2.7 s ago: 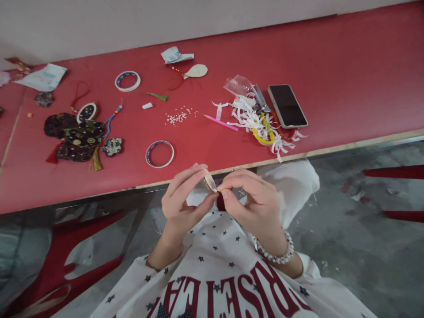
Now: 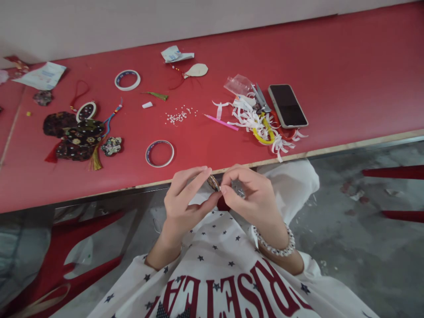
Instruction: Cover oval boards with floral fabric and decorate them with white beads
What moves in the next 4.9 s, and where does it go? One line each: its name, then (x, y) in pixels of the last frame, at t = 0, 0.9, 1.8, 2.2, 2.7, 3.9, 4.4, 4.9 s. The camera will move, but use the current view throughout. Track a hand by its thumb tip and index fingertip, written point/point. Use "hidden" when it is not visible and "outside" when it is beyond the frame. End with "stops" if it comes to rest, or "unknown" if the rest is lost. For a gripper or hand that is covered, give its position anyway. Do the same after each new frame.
oval board with cream and floral sides: (213, 183) (213, 183) (197, 177) (205, 178) (206, 178) (191, 180) (183, 179) (188, 162)
left hand: (216, 188)/(214, 171) (218, 195)/(211, 171) (198, 191)/(186, 164) (208, 182)/(200, 165) (208, 184)/(204, 167) (183, 169)/(200, 172) (177, 166)/(193, 170) (180, 154)/(194, 156)
right hand: (223, 188)/(226, 192) (224, 185)/(227, 190) (250, 175)/(251, 168) (206, 184)/(216, 185) (215, 182)/(214, 186) (202, 166)/(201, 157) (190, 170)/(192, 162) (187, 180)/(185, 142)

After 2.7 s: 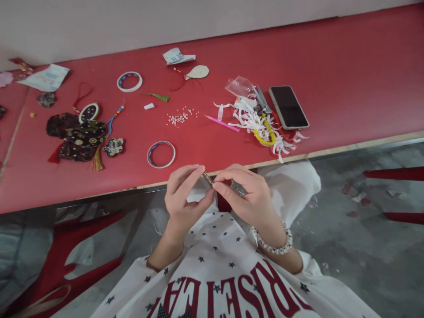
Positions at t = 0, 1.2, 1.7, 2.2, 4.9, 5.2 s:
oval board with cream and floral sides: (208, 179) (192, 181) (185, 180) (190, 164) (217, 136) (216, 133)
dark sheer floral fabric piece: (61, 125) (61, 125) (61, 125) (61, 125) (35, 128) (47, 126)
left hand: (210, 185)/(206, 168) (185, 170)/(201, 173) (179, 167)/(195, 171) (181, 156)/(196, 157) outside unknown
right hand: (216, 183)/(216, 187) (204, 167)/(203, 159) (192, 171)/(194, 163) (188, 181)/(187, 144) (227, 135)/(212, 131) (225, 132)/(213, 128)

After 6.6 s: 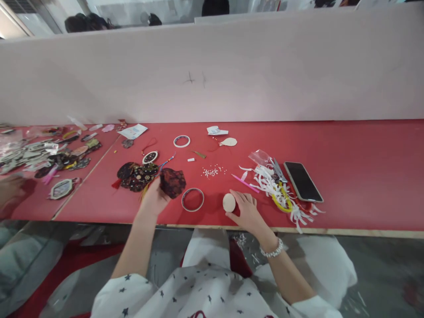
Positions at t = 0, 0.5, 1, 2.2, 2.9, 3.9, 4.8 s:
dark sheer floral fabric piece: (172, 183) (202, 204) (204, 211) (213, 211) (211, 206) (218, 201) (226, 219)
left hand: (161, 176)/(168, 173) (193, 197)/(198, 193) (196, 204)/(203, 200) (205, 201)/(213, 202) (194, 193)/(207, 196) (221, 193)/(220, 193) (225, 220)/(221, 216)
right hand: (227, 213)/(229, 191) (228, 215)/(229, 195) (237, 207)/(235, 191) (239, 206)/(231, 198) (237, 207)/(230, 197) (230, 205)/(229, 201) (235, 210)/(228, 192)

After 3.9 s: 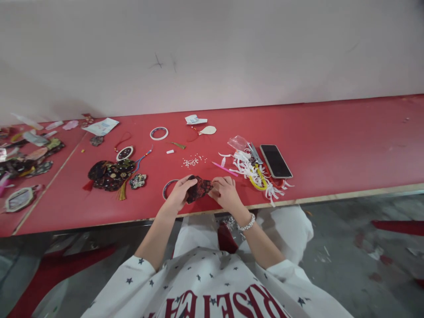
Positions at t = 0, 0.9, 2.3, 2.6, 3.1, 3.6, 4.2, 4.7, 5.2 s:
oval board with cream and floral sides: hidden (212, 188) (204, 174) (212, 161) (212, 161) (212, 161) (210, 161) (206, 164) (210, 192)
dark sheer floral fabric piece: (198, 189) (202, 203) (202, 203) (204, 202) (206, 192) (213, 172) (240, 163) (242, 166) (229, 178)
left hand: (198, 180)/(198, 180) (201, 204)/(198, 202) (209, 195)/(206, 198) (212, 196)/(211, 198) (212, 188)/(211, 187) (206, 165)/(206, 172) (215, 167)/(204, 161) (207, 169)/(201, 164) (207, 198)/(204, 187)
right hand: (211, 191)/(210, 188) (216, 195)/(208, 179) (214, 190)/(207, 175) (210, 189)/(206, 177) (214, 189)/(218, 189) (220, 166)/(222, 165) (242, 152)/(241, 152) (243, 156)/(240, 155) (229, 169)/(228, 168)

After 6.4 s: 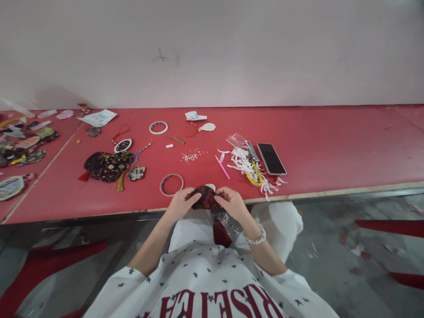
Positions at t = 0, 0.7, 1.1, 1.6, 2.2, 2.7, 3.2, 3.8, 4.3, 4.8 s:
oval board with cream and floral sides: (209, 188) hidden hidden hidden hidden hidden hidden (213, 217) (217, 229) (205, 218)
dark sheer floral fabric piece: (205, 198) (207, 190) (208, 189) (208, 187) (210, 189) (206, 188) (205, 189) (212, 221) (216, 234) (207, 222)
left hand: (201, 193)/(201, 196) (204, 182)/(204, 183) (205, 180)/(204, 181) (218, 211)/(215, 185) (219, 202)/(219, 183) (184, 181)/(185, 170) (193, 196)/(194, 197) (203, 230)/(205, 227) (193, 244)/(197, 213) (201, 227)/(198, 220)
right hand: (215, 196)/(215, 195) (217, 188)/(217, 190) (218, 188)/(217, 188) (230, 182)/(228, 181) (232, 183)/(230, 185) (217, 189)/(214, 180) (205, 192)/(210, 182) (219, 219)/(210, 210) (219, 233)/(217, 224) (260, 172)/(277, 161)

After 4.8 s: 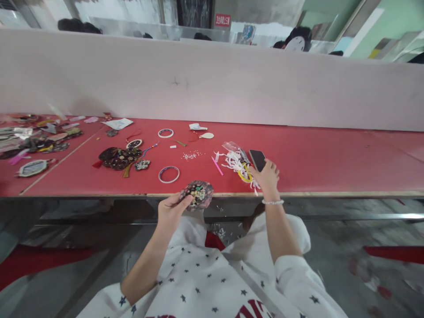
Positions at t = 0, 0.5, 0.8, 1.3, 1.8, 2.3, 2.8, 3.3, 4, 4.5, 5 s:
oval board with cream and floral sides: (197, 193) (191, 191) (193, 191) (195, 199) (196, 203) (194, 202) (193, 200) (198, 200) (203, 212) (200, 214) (202, 221)
dark sheer floral fabric piece: (197, 195) (191, 194) (193, 194) (195, 202) (196, 205) (194, 204) (193, 203) (196, 204) (202, 216) (199, 218) (202, 224)
scissors with yellow and red handles: (245, 165) (245, 165) (245, 165) (248, 172) (252, 180) (256, 186) (264, 187) (248, 197) (228, 204) (220, 206) (223, 205)
left hand: (192, 197)/(191, 195) (187, 194)/(186, 190) (188, 194)/(188, 190) (191, 200)/(191, 196) (192, 203)/(191, 199) (191, 204)/(191, 199) (189, 202)/(189, 197) (192, 201)/(191, 193) (204, 219)/(200, 230) (200, 216)/(202, 215) (203, 218)/(205, 208)
right hand: (248, 167)/(263, 160) (266, 167)/(274, 158) (263, 162)/(264, 159) (246, 178)/(258, 170) (247, 180)/(259, 179) (244, 194)/(264, 186) (250, 199)/(275, 192) (229, 207)/(235, 193) (212, 207)/(218, 199) (204, 212)/(210, 203) (208, 212)/(215, 203)

